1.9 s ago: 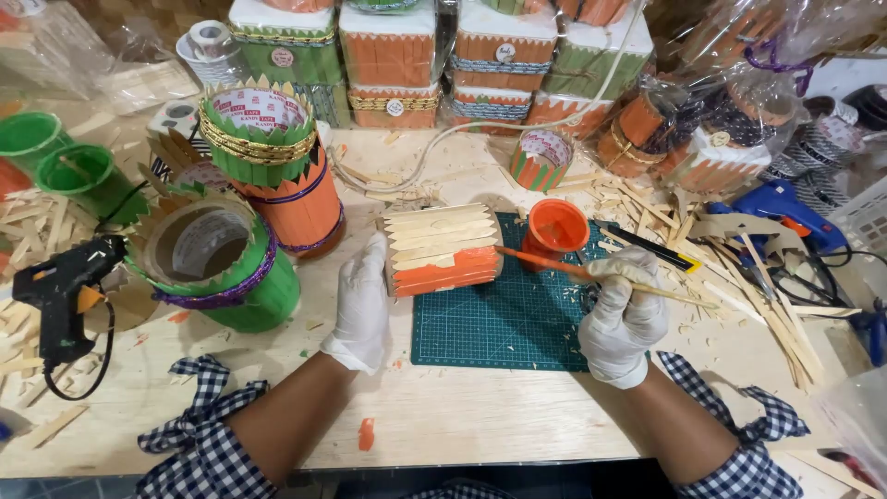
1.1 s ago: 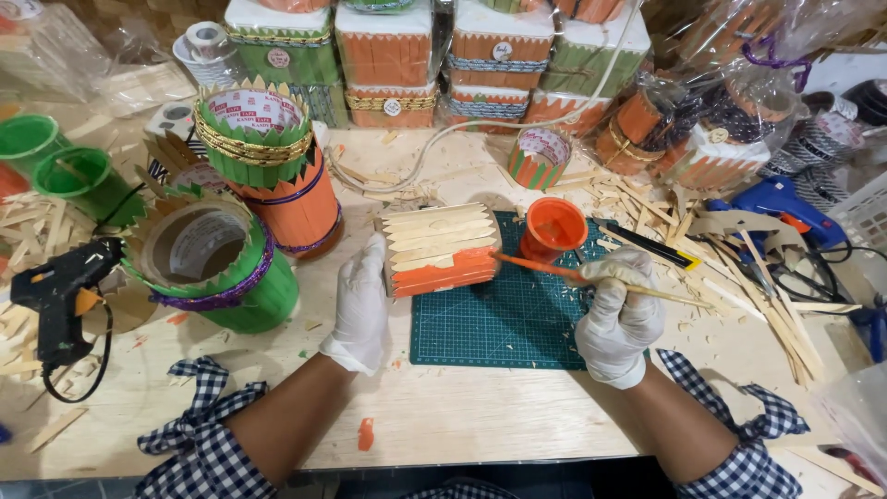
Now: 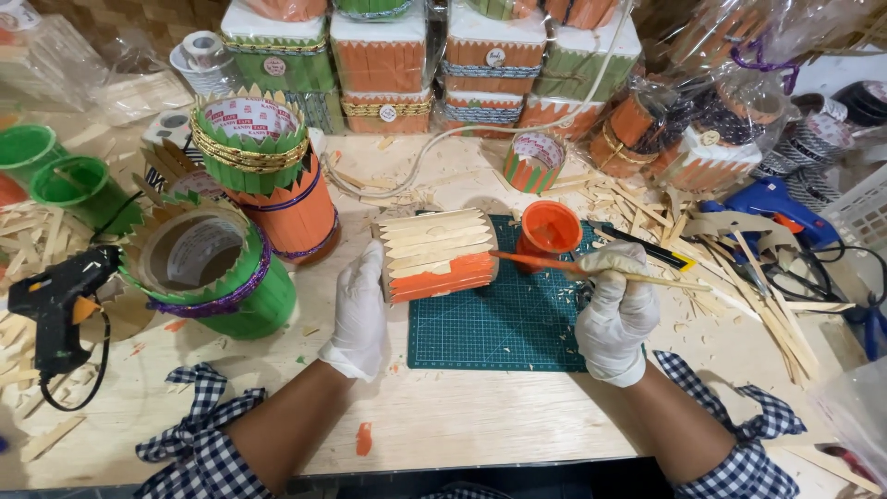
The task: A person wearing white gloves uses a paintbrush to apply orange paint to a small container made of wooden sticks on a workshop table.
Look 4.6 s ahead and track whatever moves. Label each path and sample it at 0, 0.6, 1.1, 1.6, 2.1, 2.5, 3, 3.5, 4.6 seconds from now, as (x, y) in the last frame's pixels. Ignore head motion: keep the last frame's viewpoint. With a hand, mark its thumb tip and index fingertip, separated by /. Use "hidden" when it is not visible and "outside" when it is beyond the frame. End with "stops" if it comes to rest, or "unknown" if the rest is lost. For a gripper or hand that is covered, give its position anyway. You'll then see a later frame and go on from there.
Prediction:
paintbrush: (599, 272) (598, 259) (602, 264) (594, 271) (593, 277) (593, 276) (624, 262) (626, 226) (609, 217)
left hand: (364, 248)/(382, 247) (380, 245)/(393, 239) (379, 243)/(392, 235) (377, 253)/(389, 250) (384, 244)/(400, 248) (390, 240)/(406, 239) (374, 256)/(389, 256) (387, 260)/(404, 285) (396, 269)/(402, 302)
right hand: (611, 271)/(584, 267) (611, 256)/(585, 257) (618, 263)/(591, 262) (599, 266)/(573, 269) (598, 275)/(573, 276) (598, 271)/(576, 274) (651, 255)/(620, 253) (622, 215)/(610, 221) (596, 203)/(590, 211)

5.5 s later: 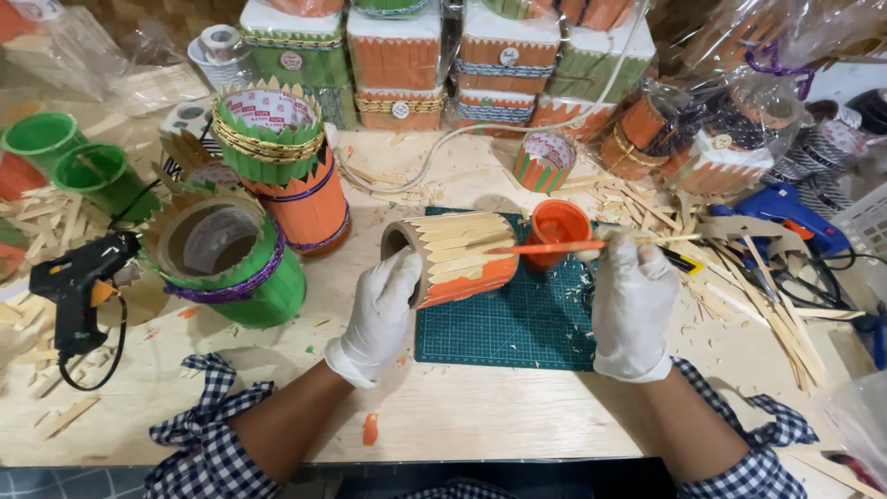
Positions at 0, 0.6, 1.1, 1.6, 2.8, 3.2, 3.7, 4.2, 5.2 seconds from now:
paintbrush: (595, 244) (558, 272) (555, 272) (551, 277) (554, 277) (560, 280) (562, 280) (576, 272) (582, 271)
left hand: (410, 257)/(405, 299) (417, 258)/(429, 286) (411, 257)/(415, 295) (412, 259)/(414, 297) (414, 258)/(416, 295) (413, 258)/(418, 297) (412, 262)/(418, 295) (412, 257)/(422, 292) (411, 264)/(424, 291)
right hand: (620, 227)/(603, 245) (574, 271)/(586, 284) (564, 271)/(580, 280) (566, 276)/(580, 288) (561, 268)/(571, 282) (579, 271)/(588, 293) (578, 274)/(586, 289) (590, 263)/(586, 269) (594, 258)/(585, 266)

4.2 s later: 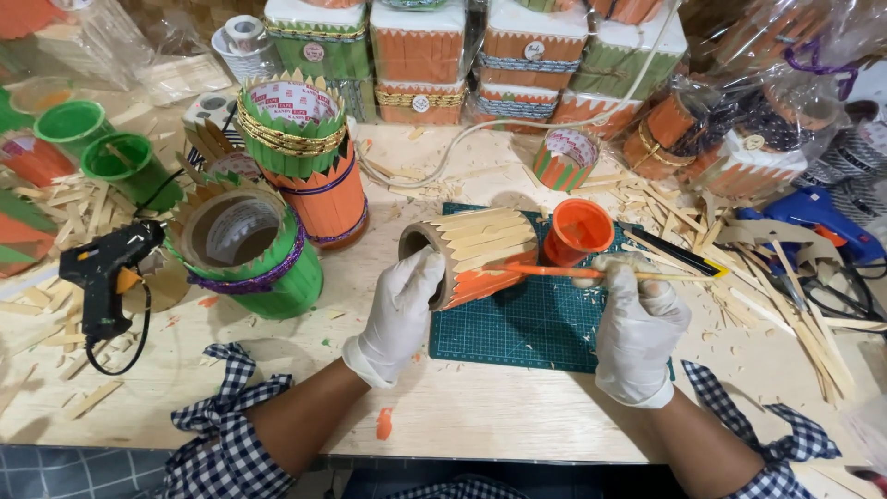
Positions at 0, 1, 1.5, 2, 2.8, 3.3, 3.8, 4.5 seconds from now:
paintbrush: (599, 273) (606, 272) (604, 273) (678, 224) (677, 213) (665, 216) (681, 214) (682, 214)
left hand: (433, 254)/(441, 289) (430, 260)/(443, 287) (428, 262)/(444, 280) (428, 262)/(437, 288) (435, 253)/(451, 268) (437, 256)/(446, 278) (431, 243)/(444, 268) (426, 255)/(433, 279)
right hand: (614, 265)/(609, 271) (619, 260)/(609, 268) (616, 263)/(600, 270) (688, 211)/(671, 221) (702, 201)/(684, 212) (664, 201)/(645, 210) (708, 201)/(684, 208) (705, 200)/(678, 206)

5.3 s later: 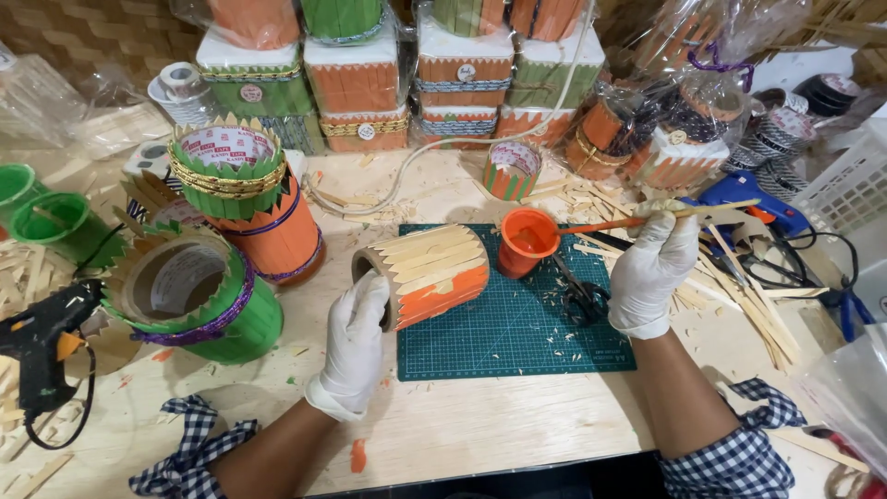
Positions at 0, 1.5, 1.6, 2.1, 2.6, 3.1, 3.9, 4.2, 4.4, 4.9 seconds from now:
paintbrush: (651, 218) (534, 275) (531, 275) (533, 273) (525, 276) (534, 273) (540, 267) stops
right hand: (677, 207)/(644, 218) (558, 264)/(536, 266) (556, 265)/(535, 267) (554, 263)/(532, 265) (547, 267)/(527, 268) (558, 260)/(535, 264) (562, 258)/(546, 260) (566, 252)/(551, 255) stops

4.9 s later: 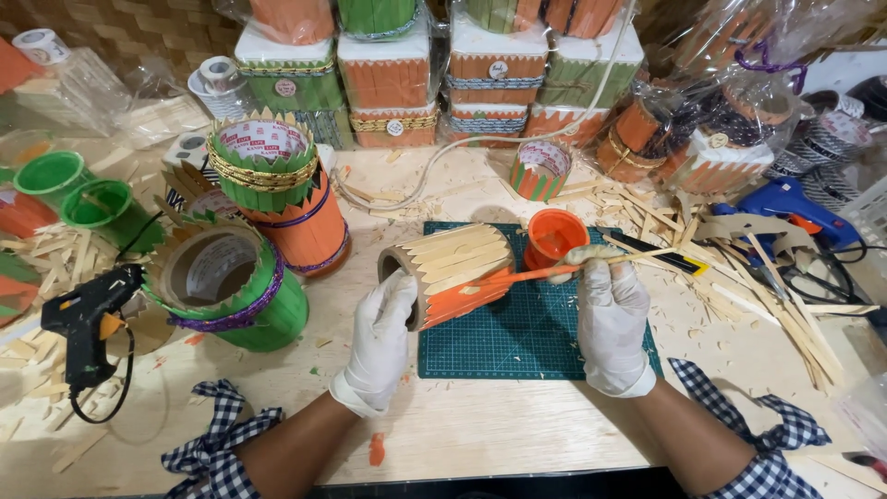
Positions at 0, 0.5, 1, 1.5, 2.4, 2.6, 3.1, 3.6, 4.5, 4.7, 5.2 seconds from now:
paintbrush: (571, 269) (580, 268) (577, 268) (588, 269) (595, 266) (593, 269) (585, 270) (598, 251) (551, 263) (568, 257) (558, 262)
right hand: (597, 256)/(577, 260) (614, 253)/(590, 259) (603, 254)/(583, 257) (616, 257)/(592, 262) (623, 254)/(603, 260) (628, 256)/(604, 263) (608, 260)/(587, 264) (629, 232)/(594, 243) (575, 249)/(554, 255) (593, 245)/(569, 254) (583, 247)/(559, 256)

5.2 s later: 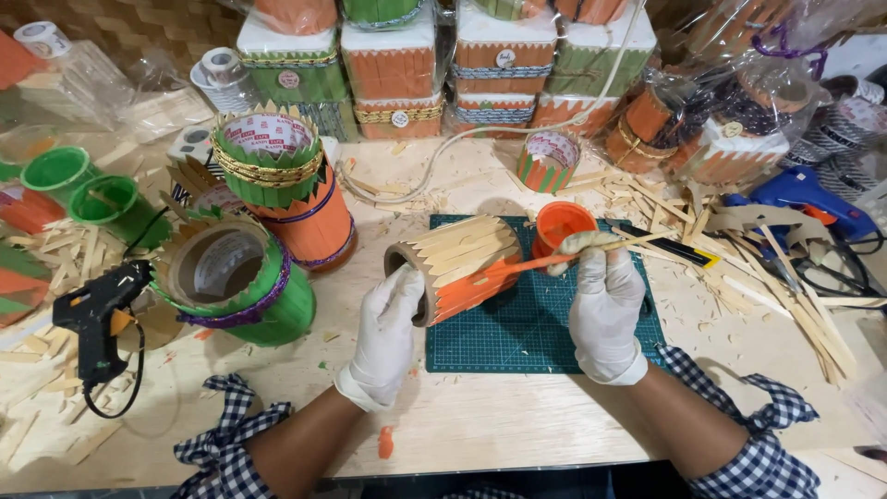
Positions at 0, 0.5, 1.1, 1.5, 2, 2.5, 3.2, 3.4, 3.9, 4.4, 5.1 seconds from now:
paintbrush: (568, 256) (586, 261) (584, 263) (590, 265) (587, 268) (587, 266) (589, 262) (592, 261) (596, 260) (610, 253) (614, 253)
left hand: (409, 281)/(426, 284) (423, 270)/(440, 268) (431, 269)/(445, 284) (431, 272)/(447, 283) (435, 275)/(452, 276) (436, 279)/(452, 289) (439, 275)/(451, 277) (441, 273)/(451, 279) (430, 279)/(446, 272) (426, 280)/(441, 272) (394, 276)/(404, 277)
right hand: (594, 242)/(569, 251) (611, 246)/(580, 256) (608, 253)/(577, 260) (613, 256)/(582, 264) (606, 258)/(576, 269) (608, 259)/(578, 266) (613, 254)/(582, 263) (616, 253)/(585, 262) (620, 248)/(589, 258) (631, 240)/(602, 251) (645, 241)/(614, 242)

